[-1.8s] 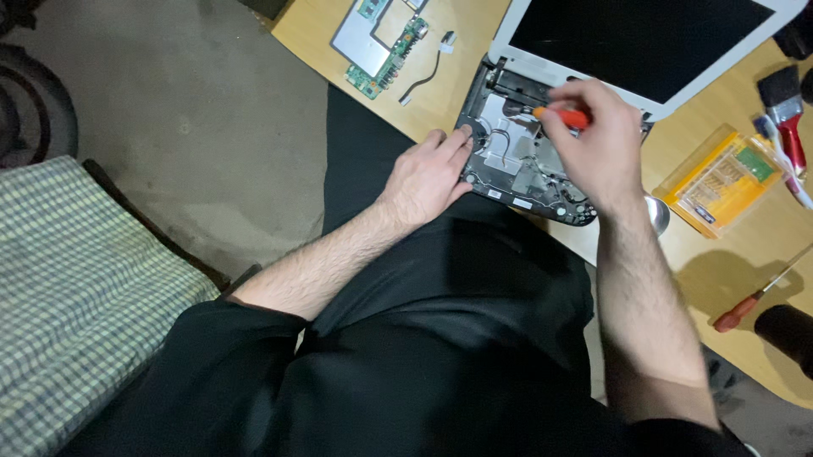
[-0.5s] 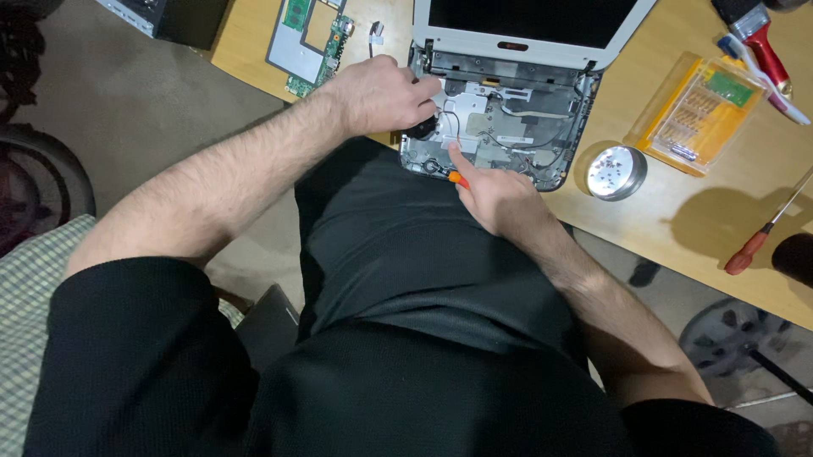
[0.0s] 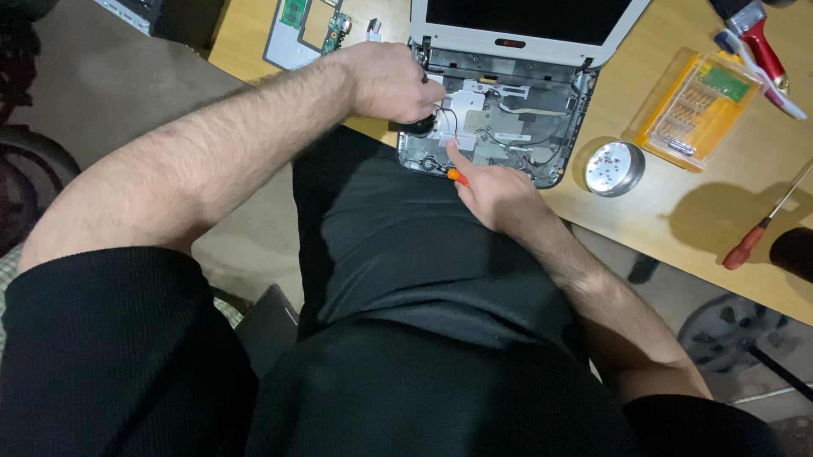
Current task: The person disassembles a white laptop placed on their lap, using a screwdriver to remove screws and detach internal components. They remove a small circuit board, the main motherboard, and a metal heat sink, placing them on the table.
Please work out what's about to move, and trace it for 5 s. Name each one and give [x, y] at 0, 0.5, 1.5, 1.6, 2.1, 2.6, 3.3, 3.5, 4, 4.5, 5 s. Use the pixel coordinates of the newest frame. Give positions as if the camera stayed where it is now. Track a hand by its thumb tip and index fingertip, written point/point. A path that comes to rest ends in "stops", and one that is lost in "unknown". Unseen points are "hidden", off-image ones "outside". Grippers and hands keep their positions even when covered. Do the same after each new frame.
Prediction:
left hand: [393, 98]/[416, 95] [388, 91]/[416, 94] [398, 106]/[394, 98] [415, 100]/[393, 104] [405, 121]/[407, 108] [402, 120]/[408, 100] [399, 114]/[407, 92] [400, 106]/[402, 95] [416, 123]/[415, 109] [583, 170]/[599, 168] [451, 89]/[452, 85]
right hand: [458, 187]/[450, 143] [457, 186]/[449, 142] [456, 185]/[446, 140] [455, 186]/[446, 141] [455, 185]/[444, 141] [455, 184]/[446, 141] [456, 185]/[444, 141] [456, 183]/[445, 141] [458, 183]/[446, 143] [484, 188]/[479, 165] [457, 186]/[448, 143]

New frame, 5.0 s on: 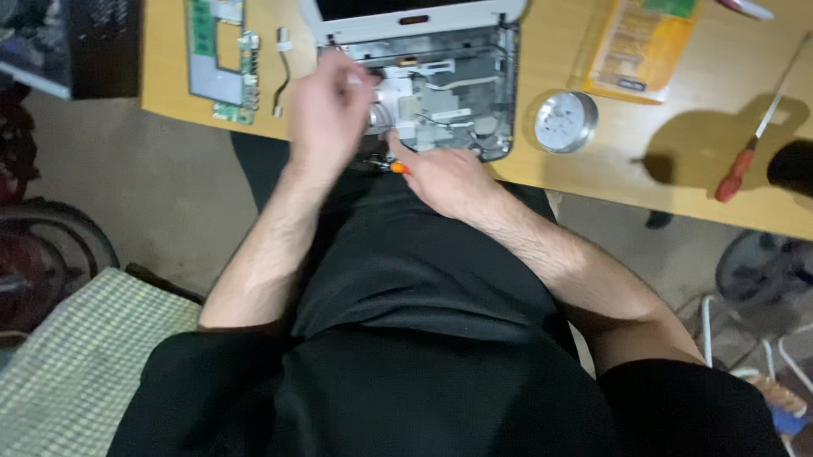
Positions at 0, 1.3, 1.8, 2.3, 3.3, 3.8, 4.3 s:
small orange screwdriver: [399, 168] [404, 163] [423, 92] [420, 91] [386, 87] [390, 87] [393, 87]
left hand: [366, 81]/[364, 78] [375, 157]/[349, 115] [387, 172]/[352, 116] stops
right hand: [407, 177]/[389, 134] [410, 159]/[411, 165] [416, 95]/[420, 86] [413, 93]/[415, 88] [384, 91]/[370, 73] [365, 79]/[387, 49] [390, 110]/[368, 66]

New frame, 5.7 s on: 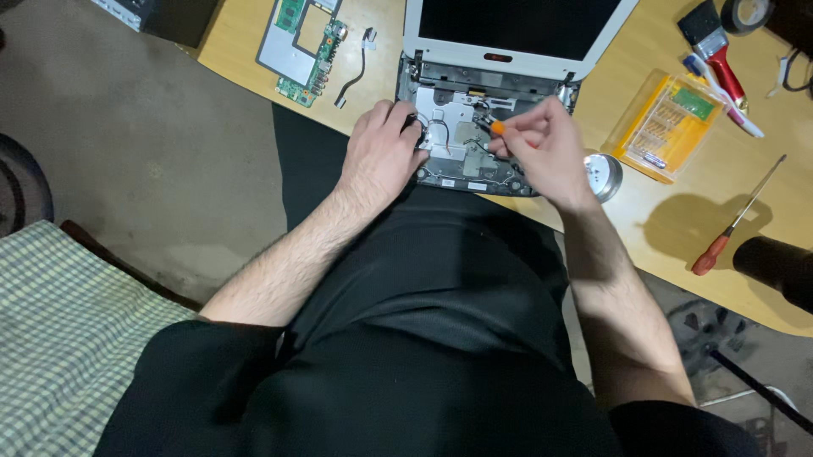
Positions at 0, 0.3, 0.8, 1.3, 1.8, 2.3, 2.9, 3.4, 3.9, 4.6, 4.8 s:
small orange screwdriver: [498, 128] [481, 132] [456, 135] [452, 132] [467, 130] [616, 192] [560, 195] [553, 191] stops
metal heat sink with black fan: [437, 126] [437, 126] [437, 126] [437, 126] [437, 126] [437, 126] [439, 127] [411, 136] [255, 46] [250, 42] [248, 40]
left hand: [422, 154]/[417, 126] [420, 144]/[415, 131] [422, 142]/[416, 133] [423, 142]/[415, 132] [423, 142]/[417, 130] [413, 149]/[414, 127] [414, 148]/[418, 122] [387, 163]/[386, 135] [269, 75]/[239, 60] [269, 65]/[239, 55] [263, 62]/[235, 50]
right hand: [508, 135]/[521, 120] [474, 124]/[467, 115] [469, 117]/[472, 126] [467, 115]/[471, 118] [462, 133]/[472, 122] [597, 185]/[601, 184] [534, 189]/[549, 174] [529, 189]/[543, 175] [529, 192]/[548, 193] stops

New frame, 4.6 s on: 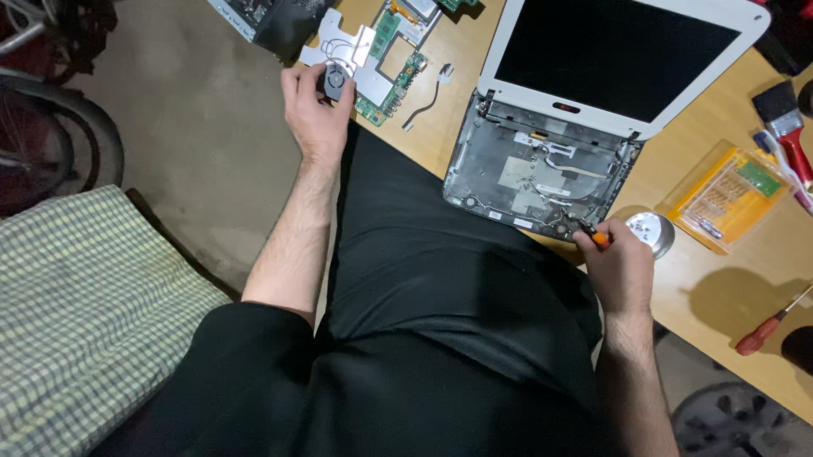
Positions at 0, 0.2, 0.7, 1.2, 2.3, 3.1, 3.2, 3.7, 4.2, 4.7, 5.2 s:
white laptop: [560, 123] [560, 123] [560, 123] [560, 123] [560, 123] [562, 114] [562, 114] [544, 128] [544, 130] [541, 145] [533, 168]
small orange screwdriver: [600, 237] [600, 238] [597, 236] [596, 236] [592, 237] [612, 244] [612, 243] [591, 253] [596, 252] [611, 271] [607, 298]
left hand: [351, 80]/[327, 68] [346, 77]/[324, 63] [398, 97]/[381, 68] [405, 100]/[393, 75] [453, 148]/[440, 133] [449, 171]/[446, 144] [448, 167]/[446, 143] [425, 179]/[430, 153] [471, 78]/[483, 60] [463, 80]/[482, 70] [458, 112]/[479, 103]
right hand: [575, 236]/[594, 239] [574, 236]/[593, 237] [573, 236]/[591, 235] [571, 235]/[591, 235] [568, 237]/[589, 229] [592, 233]/[610, 212] [589, 231]/[609, 210] [564, 249]/[586, 225] [564, 250]/[581, 221] [567, 264]/[569, 235] [569, 295]/[573, 283]

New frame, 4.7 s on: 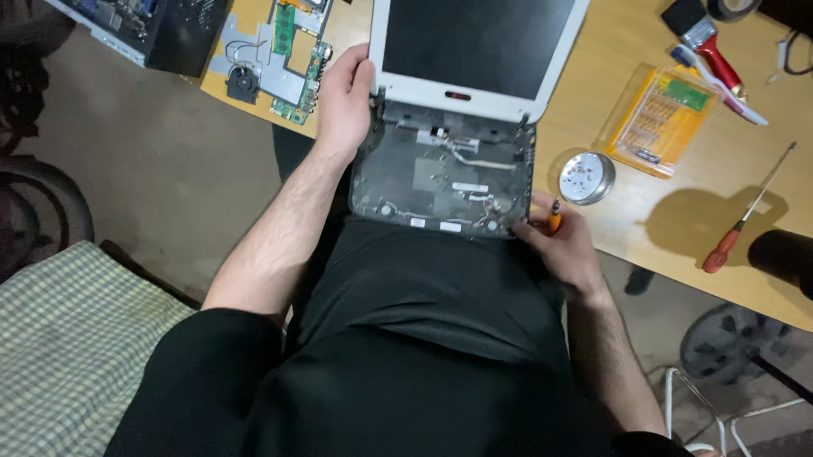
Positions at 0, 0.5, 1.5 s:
white laptop: [456, 110] [455, 135] [468, 139]
small orange screwdriver: [554, 221] [557, 248] [432, 111]
left hand: [364, 62]/[383, 48] [372, 95]/[393, 82] [401, 125]/[394, 73]
right hand: [511, 224]/[509, 194] [521, 253]/[524, 241] [434, 117]/[420, 117]

